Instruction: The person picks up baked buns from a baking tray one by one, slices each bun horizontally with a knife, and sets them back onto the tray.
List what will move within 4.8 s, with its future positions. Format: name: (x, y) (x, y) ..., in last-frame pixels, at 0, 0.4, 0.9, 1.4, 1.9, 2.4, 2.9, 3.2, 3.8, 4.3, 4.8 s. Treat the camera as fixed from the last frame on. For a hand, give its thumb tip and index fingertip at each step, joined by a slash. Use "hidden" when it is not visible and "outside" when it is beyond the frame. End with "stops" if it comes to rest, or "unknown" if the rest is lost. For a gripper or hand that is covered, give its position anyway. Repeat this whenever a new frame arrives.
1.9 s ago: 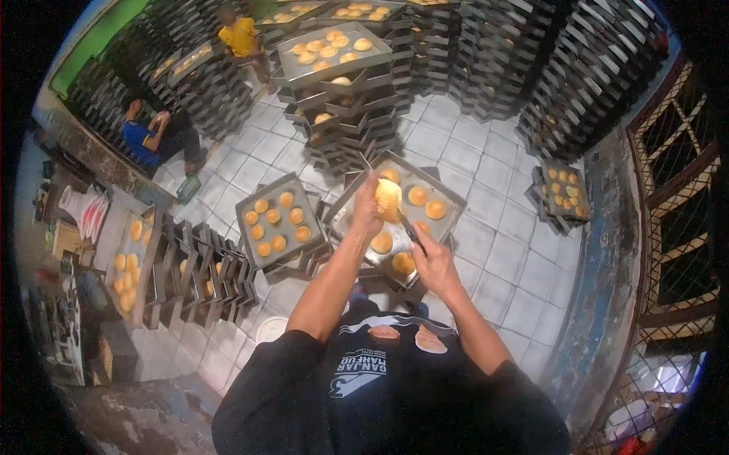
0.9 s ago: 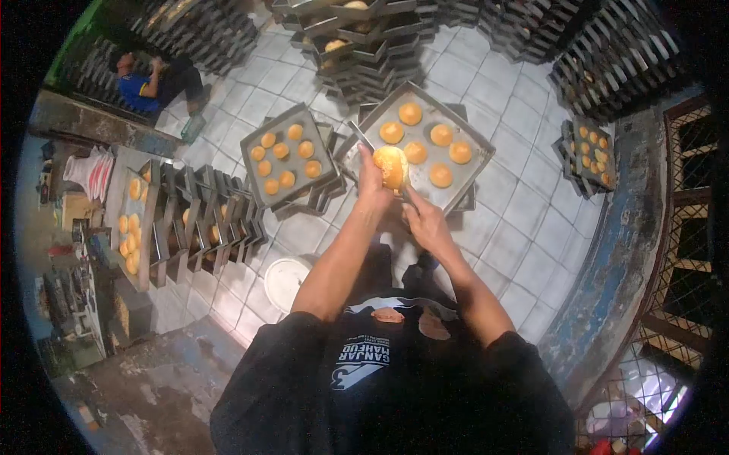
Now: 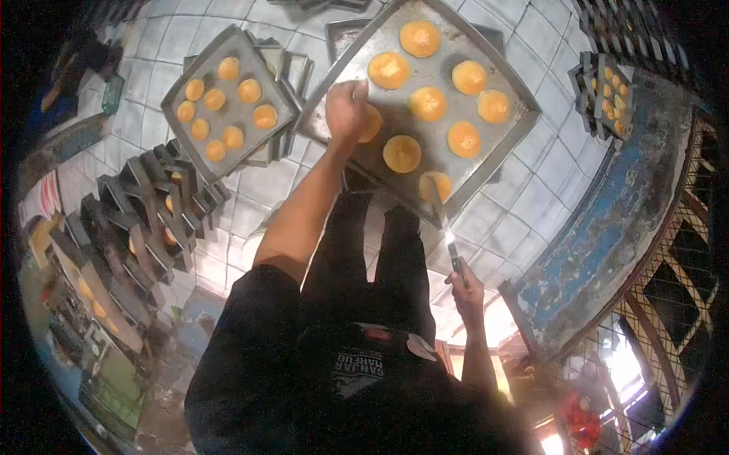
long knife with black handle: (445, 227) (457, 223) (538, 289) (546, 382) (546, 377) (540, 376) (536, 359) (530, 362) (487, 304) (436, 216) (411, 161)
round golden bun: (388, 71) (402, 79) (454, 163) (526, 315) (536, 364) (512, 329) (508, 300) (482, 270) (414, 204) (381, 142) (374, 103)
left hand: (367, 84)/(358, 87) (416, 87)/(394, 64) (399, 131)/(449, 109) (489, 330)/(538, 285) (525, 397)/(554, 339) (527, 325)/(527, 285) (504, 283)/(509, 253) (439, 243)/(463, 199) (330, 151)/(402, 151) (319, 101)/(379, 99) (333, 77)/(366, 82)
right hand: (453, 273)/(457, 255) (459, 268)/(464, 248) (520, 343)/(542, 309) (533, 387)/(555, 371) (531, 384)/(551, 368) (527, 386)/(550, 366) (525, 378)/(543, 350) (529, 379)/(545, 352) (501, 342)/(509, 310) (457, 263)/(460, 229) (417, 181)/(419, 157)

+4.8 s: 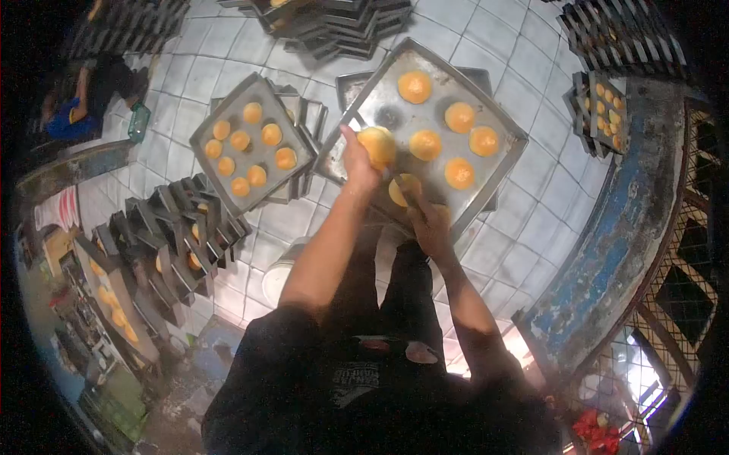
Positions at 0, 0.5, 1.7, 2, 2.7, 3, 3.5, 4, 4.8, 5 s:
long knife with black handle: (407, 193) (458, 228) (540, 361) (542, 362) (562, 349) (544, 341) (536, 317) (507, 287) (432, 197) (423, 171)
round golden bun: (377, 147) (384, 131) stops
round golden bun: (415, 86) (416, 87) (482, 235) (496, 249) (524, 273) (509, 280) (505, 261) (473, 221) (430, 170) (410, 139)
left hand: (342, 126)/(370, 130) (417, 77)/(395, 68) (440, 217)/(500, 220) (465, 238)/(521, 237) (534, 274)/(544, 261) (528, 288)/(533, 265) (524, 263)/(525, 246) (449, 218)/(481, 210) (403, 157)/(438, 153) (387, 125)/(406, 125)
right hand: (412, 209)/(413, 190) (459, 267)/(465, 253) (534, 382)/(550, 364) (532, 385)/(546, 367) (546, 378)/(561, 347) (540, 370)/(554, 341) (538, 348)/(545, 317) (514, 322)/(516, 290) (453, 243)/(455, 220) (435, 205)/(439, 186)

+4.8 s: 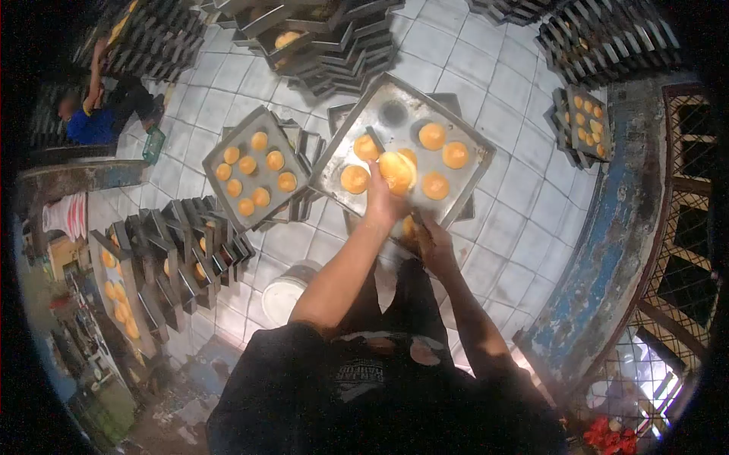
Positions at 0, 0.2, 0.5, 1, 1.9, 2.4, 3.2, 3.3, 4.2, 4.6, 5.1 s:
long knife with black handle: (398, 191) (393, 175) (441, 202) (454, 230) (490, 273) (494, 282) (490, 263) (496, 257) (478, 269) (473, 261) (443, 226)
round golden bun: (396, 172) (386, 155) (387, 124) stops
round golden bun: (408, 158) (408, 158) (408, 158) (411, 168) (426, 176) (431, 179) (450, 199) (463, 213) (441, 206) (433, 192) (417, 175)
left hand: (369, 157)/(400, 155) (363, 140)/(380, 141) (369, 107)/(370, 110) (416, 174)/(405, 159) (387, 157)/(424, 163) (394, 162)/(429, 162) (440, 171)/(450, 175) (461, 184)/(465, 186) (418, 187)/(438, 179) (402, 168)/(435, 166) (386, 159)/(416, 158)
right hand: (418, 228)/(420, 211) (404, 201)/(408, 187) (445, 242)/(448, 232) (457, 265)/(459, 252) (500, 324)/(506, 294) (501, 332)/(511, 305) (497, 325)/(506, 290) (501, 320)/(509, 283) (490, 317)/(495, 285) (487, 312)/(490, 280) (460, 267)/(461, 244)

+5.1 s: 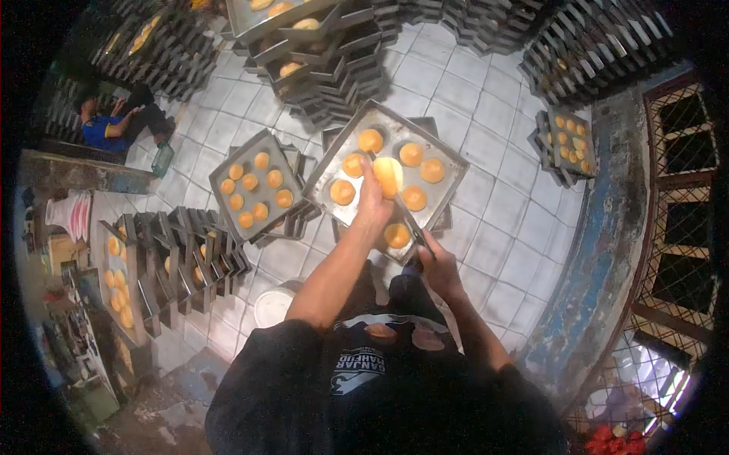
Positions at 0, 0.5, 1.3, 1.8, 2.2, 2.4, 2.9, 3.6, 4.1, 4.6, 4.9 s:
long knife with black handle: (407, 214) (412, 220) (465, 249) (455, 231) (422, 247) (421, 248) (419, 236) (433, 213) (432, 230) (425, 236) (408, 219)
round golden bun: (413, 198) (413, 198) (422, 203) (403, 186) (373, 185) (370, 184) (383, 190) (422, 203) (412, 210) (403, 202) (412, 210)
left hand: (359, 160)/(385, 161) (364, 161)/(379, 166) (429, 209)/(416, 195) (376, 170)/(396, 165) (338, 160)/(363, 164) (336, 158)/(361, 162) (356, 158)/(373, 163) (397, 168)/(415, 173) (369, 173)/(403, 173) (361, 172)/(391, 169) (379, 186)/(406, 186)
right hand: (423, 249)/(425, 231) (426, 254)/(428, 243) (465, 286)/(471, 275) (464, 276)/(470, 251) (446, 296)/(450, 269) (446, 298)/(450, 272) (443, 284)/(450, 258) (451, 264)/(458, 236) (450, 268)/(454, 240) (447, 278)/(448, 254) (430, 257)/(431, 237)

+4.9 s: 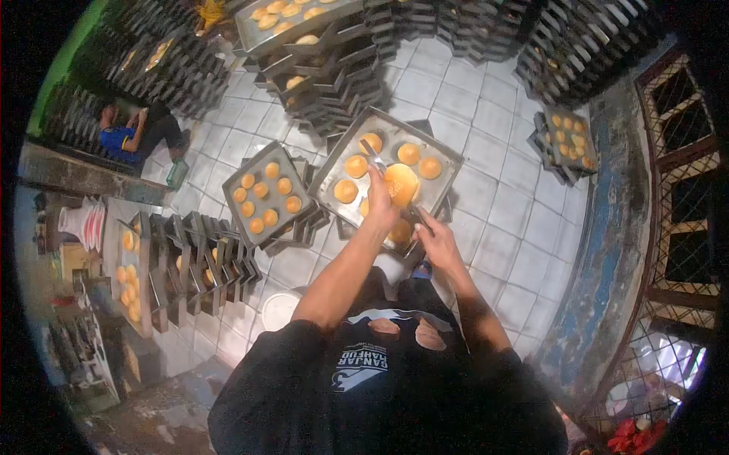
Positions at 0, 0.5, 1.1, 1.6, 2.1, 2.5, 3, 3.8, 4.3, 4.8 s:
long knife with black handle: (396, 193) (445, 256) (461, 260) (458, 194) (427, 194) (422, 205) (420, 201) (424, 220) (416, 201) (427, 213)
round golden bun: (400, 184) (406, 204) hidden hidden (410, 201) stops
round golden bun: (429, 167) (429, 167) (434, 167) (416, 156) (390, 150) (386, 165) (400, 187) (388, 175) (397, 175) (414, 184)
left hand: (369, 164)/(394, 165) (390, 176)/(402, 184) (441, 165)/(423, 165) (393, 141)/(412, 139) (365, 122)/(387, 127) (353, 135)/(381, 141) (368, 152)/(397, 156) (351, 148)/(384, 151) (363, 149)/(389, 150) (391, 156)/(412, 163)
right hand: (419, 227)/(420, 210) (454, 291)/(455, 278) (464, 296)/(462, 286) (463, 235)/(469, 218) (444, 252)/(452, 228) (445, 258)/(451, 231) (443, 258)/(445, 233) (443, 255)/(443, 233) (436, 243)/(437, 224) (438, 242)/(438, 230)

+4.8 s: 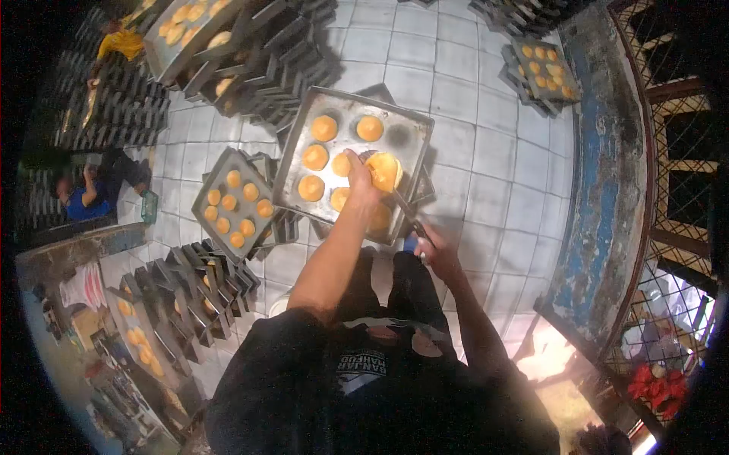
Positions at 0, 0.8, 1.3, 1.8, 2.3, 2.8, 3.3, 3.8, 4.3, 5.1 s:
long knife with black handle: (403, 207) (450, 246) (416, 191) (365, 227) (360, 221) (363, 229) (367, 215) (365, 202) (363, 182) (451, 265)
round golden bun: (382, 172) (403, 159) stops
round golden bun: (369, 129) (380, 131) (355, 148) (302, 164) (312, 180) (324, 192) (344, 196) (355, 184) (361, 176) (367, 135)
left hand: (345, 150)/(373, 149) (389, 131)/(371, 129) (330, 138)/(345, 132) (264, 152)/(287, 145) (276, 159)/(301, 158) (285, 170)/(310, 166) (298, 180)/(332, 172) (313, 168)/(346, 162) (326, 162)/(357, 158) (344, 202)/(340, 210)
right hand: (422, 240)/(420, 223) (460, 283)/(460, 274) (442, 243)/(441, 221) (404, 275)/(404, 242) (405, 272)/(404, 240) (405, 281)/(403, 248) (404, 268)/(404, 236) (396, 244)/(394, 217) (389, 222)/(387, 202) (461, 290)/(462, 282)

